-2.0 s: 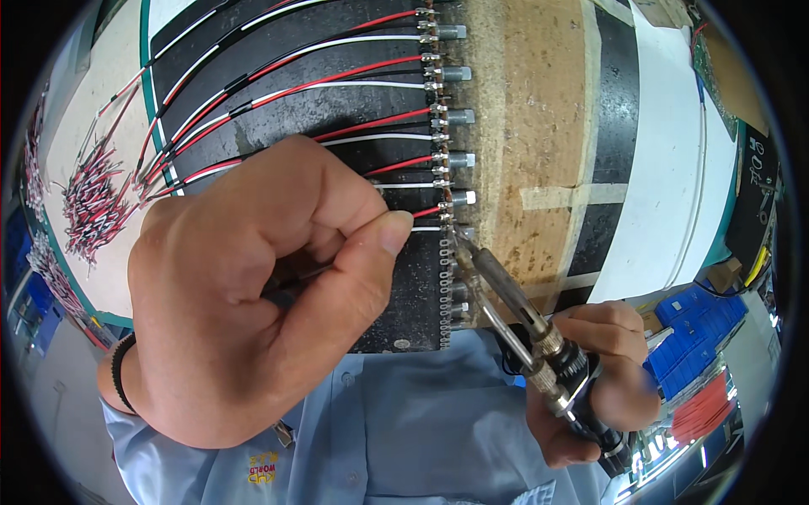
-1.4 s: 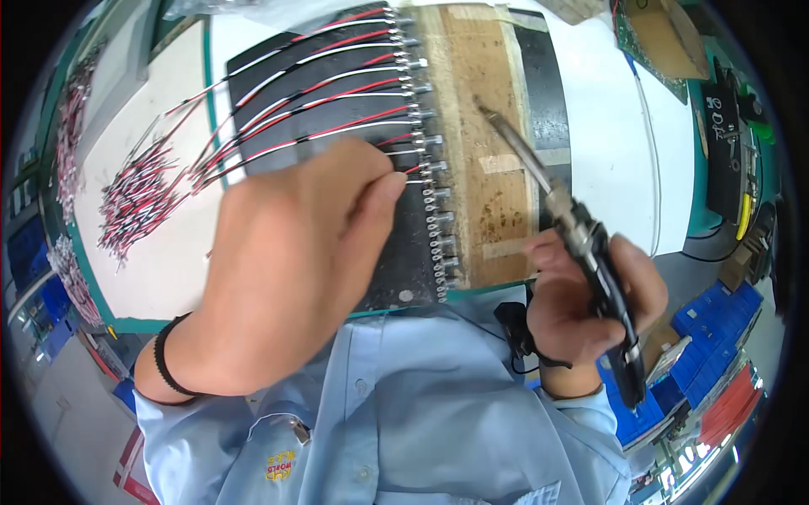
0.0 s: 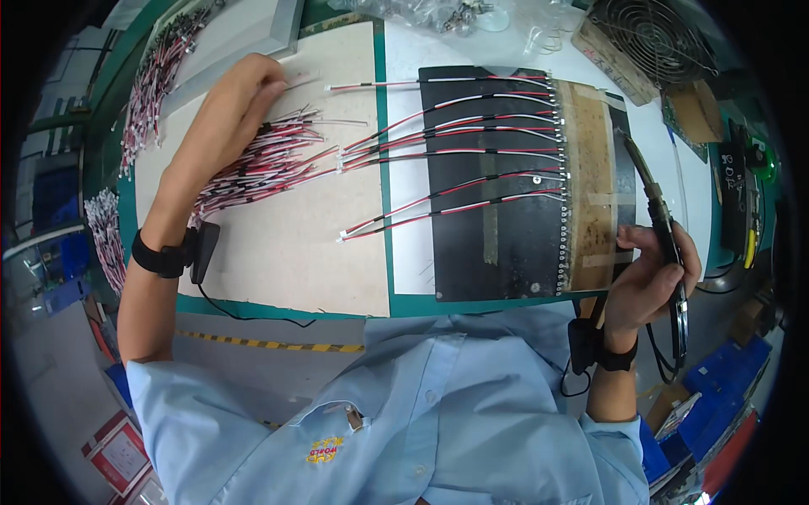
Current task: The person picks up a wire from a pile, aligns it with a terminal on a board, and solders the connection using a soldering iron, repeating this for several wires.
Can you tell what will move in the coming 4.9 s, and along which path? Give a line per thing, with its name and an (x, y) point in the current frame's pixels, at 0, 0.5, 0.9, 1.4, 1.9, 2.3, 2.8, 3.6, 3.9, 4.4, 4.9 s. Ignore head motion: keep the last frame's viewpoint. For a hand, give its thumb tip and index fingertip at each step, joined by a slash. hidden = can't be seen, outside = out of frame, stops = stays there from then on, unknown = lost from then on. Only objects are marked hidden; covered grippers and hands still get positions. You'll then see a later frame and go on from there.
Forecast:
soldering iron: (657, 212) (649, 277) (600, 261) (625, 262) (659, 255) (626, 300) (614, 293) (618, 298) (613, 294) (615, 296) (619, 300)
red, white and black wire: (284, 88) (381, 189) (451, 318) (526, 290) (521, 225) (526, 231) stops
left hand: (273, 82)/(275, 73) (398, 187)/(401, 187) (515, 323)/(501, 321) (550, 307)/(538, 298) (534, 218)/(521, 228) stops
right hand: (679, 272)/(677, 223) (599, 334)/(638, 261) (542, 317)/(594, 263) (569, 305)/(617, 264) (635, 322)/(675, 262) (638, 392)/(655, 305) (622, 379)/(640, 294) (639, 386)/(649, 303) (634, 379)/(643, 297) (634, 382)/(645, 300) (643, 385)/(652, 306)

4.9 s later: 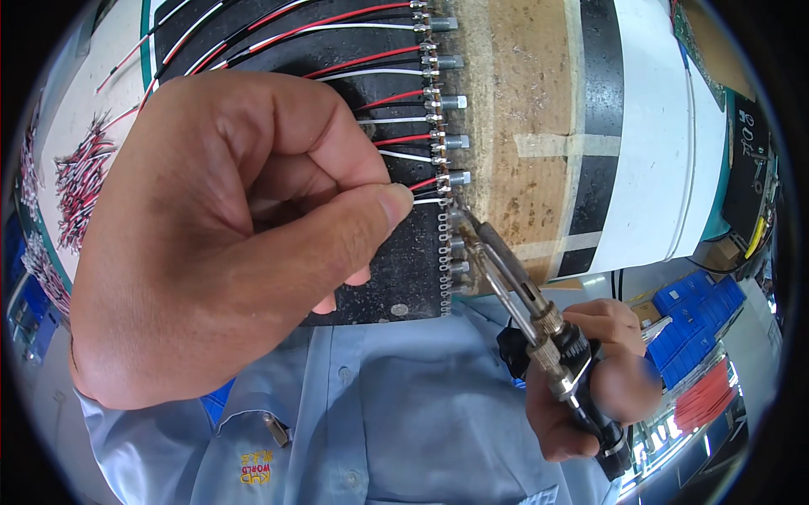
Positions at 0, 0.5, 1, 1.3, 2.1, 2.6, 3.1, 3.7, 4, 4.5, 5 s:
soldering iron: (557, 336) (544, 337) (548, 337) (542, 337) (571, 316) (589, 307) (615, 278) (664, 223) (671, 210) (467, 379) (567, 342)
red, white and black wire: (420, 193) (417, 195) (417, 192) (415, 193) (415, 201) (414, 189) (424, 171) (280, 172) stops
red, white and black wire: hidden hidden hidden hidden hidden hidden hidden (44, 184) hidden (316, 390) (435, 384)
left hand: (393, 192)/(364, 210) (394, 191)/(363, 207) (390, 198)/(352, 214) (380, 200)/(340, 215) (382, 199)/(357, 211) (390, 204)/(361, 217) (336, 206)/(316, 179) (49, 166)/(48, 152) unknown
right hand: (553, 479)/(608, 377) (546, 469)/(594, 372) (546, 478)/(596, 371) (543, 477)/(588, 371) (582, 461)/(629, 356) (598, 430)/(638, 322) (620, 383)/(653, 276) (666, 310)/(691, 218) (674, 310)/(702, 214) (367, 392)/(430, 420) (454, 381)/(553, 357)

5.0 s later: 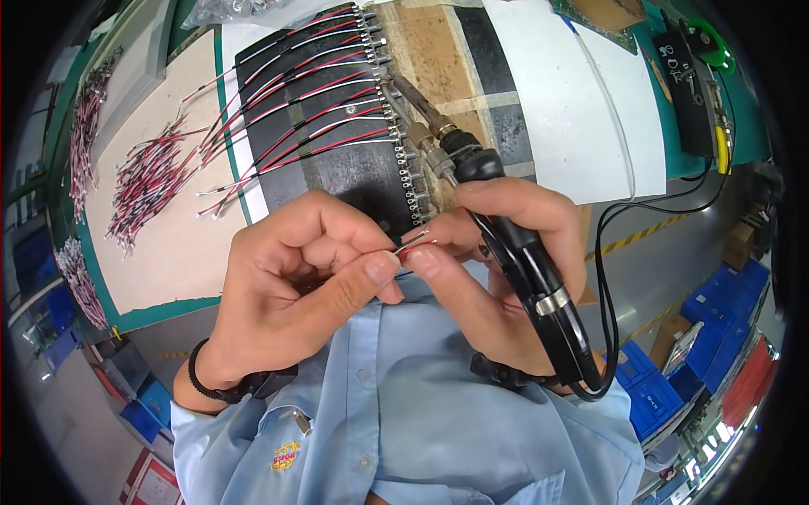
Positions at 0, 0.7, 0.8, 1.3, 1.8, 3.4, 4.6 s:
soldering iron: (487, 189) (476, 202) (473, 200) (468, 205) (474, 190) (499, 234) (496, 240)
red, white and black wire: (402, 247) (394, 265) (395, 276) (391, 258) (396, 246) (398, 181) (398, 178)
left hand: (378, 266)/(377, 260) (362, 265)/(359, 274) (362, 270)/(360, 278) (361, 272)/(360, 265) (372, 264)/(364, 254) (376, 167)/(360, 180) (379, 164)/(364, 177)
right hand: (423, 262)/(466, 184) (418, 279)/(452, 213) (410, 280)/(439, 218) (410, 281)/(448, 211) (409, 259)/(459, 186) (524, 359)/(536, 233) (518, 358)/(535, 243)

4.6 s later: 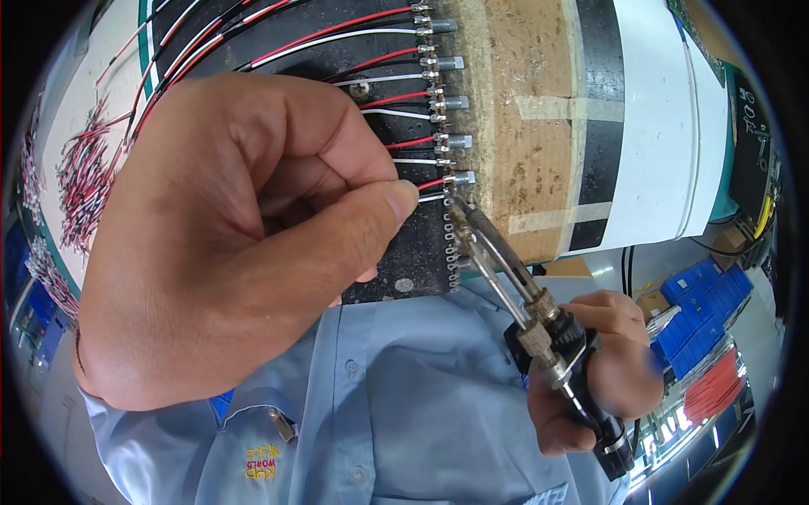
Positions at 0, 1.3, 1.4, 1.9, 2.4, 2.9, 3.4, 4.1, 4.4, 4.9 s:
soldering iron: (554, 326) (552, 332) (554, 334) (582, 317) (656, 211) (666, 164) (663, 153) (492, 347) (537, 353) (508, 320)
red, white and black wire: (425, 192) (424, 196) (425, 196) (427, 193) (434, 170) (282, 207) stops
red, white and black wire: hidden hidden hidden hidden hidden hidden hidden (378, 383) (413, 374) (401, 371)
left hand: (405, 190)/(378, 212) (393, 196)/(372, 213) (399, 203)/(377, 220) (399, 206)/(382, 221) (402, 217)/(377, 208) (93, 146)/(79, 115) unknown
right hand: (544, 469)/(603, 366) (548, 460)/(599, 370) (546, 460)/(597, 372) (589, 459)/(638, 346) (667, 320)/(684, 179) (679, 270)/(689, 174) (679, 264)/(685, 176) (400, 373)/(471, 378) (437, 377)/(522, 381) (434, 354)/(438, 357)

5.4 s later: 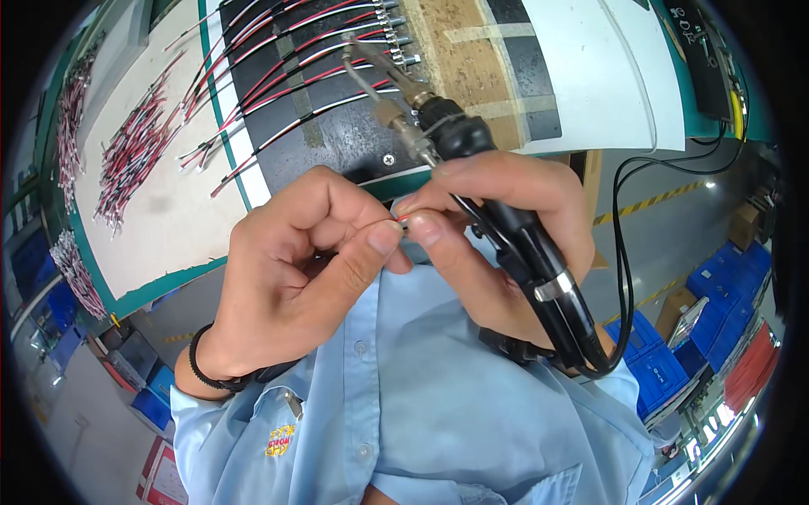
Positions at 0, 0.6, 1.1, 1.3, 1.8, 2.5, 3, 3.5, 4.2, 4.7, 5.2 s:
soldering iron: (473, 164) (476, 163) (502, 158) (490, 142) (499, 119) (543, 200) (523, 199) (536, 199) (539, 202) (525, 201) (532, 204)
red, white and black wire: (403, 223) (384, 210) (412, 218) (403, 216) (404, 180) (407, 142) stops
left hand: (387, 233)/(373, 234) (365, 201)/(370, 219) (389, 231)/(384, 225) (387, 225)/(377, 219) (389, 176)/(373, 185) (385, 125)/(372, 137) stops
right hand: (424, 224)/(456, 161) (421, 230)/(424, 208) (436, 224)/(480, 158) (430, 221)/(479, 140) (446, 180)/(485, 122) (566, 348)/(584, 192) (547, 330)/(559, 194) (569, 335)/(582, 198) (581, 338)/(583, 199) (565, 330)/(569, 199) (577, 335)/(577, 201)

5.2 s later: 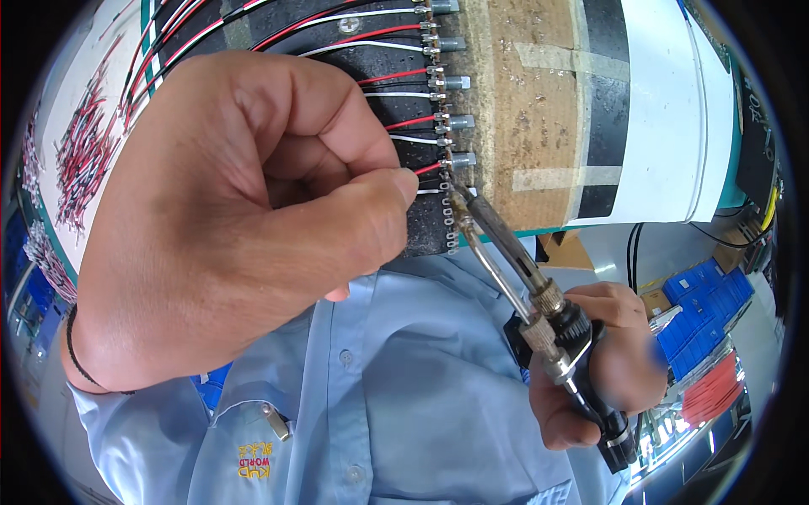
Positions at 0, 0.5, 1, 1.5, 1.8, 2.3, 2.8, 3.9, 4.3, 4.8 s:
soldering iron: (561, 323) (557, 319) (557, 320) (586, 318) (574, 326) (552, 322) (551, 319) (672, 138) (666, 121) (720, 179)
red, white and black wire: hidden hidden hidden hidden hidden (293, 229) (307, 228) (250, 170) stops
red, white and black wire: (425, 181) (424, 179) (422, 179) (419, 178) (418, 176) (426, 174) (426, 174) (271, 211) stops
left hand: (394, 179)/(367, 203) (396, 174)/(366, 203) (386, 189)/(362, 206) (379, 190)/(354, 208) (388, 186)/(364, 201) (393, 203)/(375, 208) (401, 194)/(380, 206) (88, 141)/(85, 121) (125, 70)/(124, 52) unknown
right hand: (556, 464)/(609, 361) (544, 459)/(603, 354) (551, 459)/(607, 353) (569, 451)/(629, 345) (563, 459)/(618, 356) (547, 451)/(595, 356) (544, 454)/(602, 354) (657, 230)/(684, 126) (676, 231)/(685, 139) (699, 322)/(745, 179)

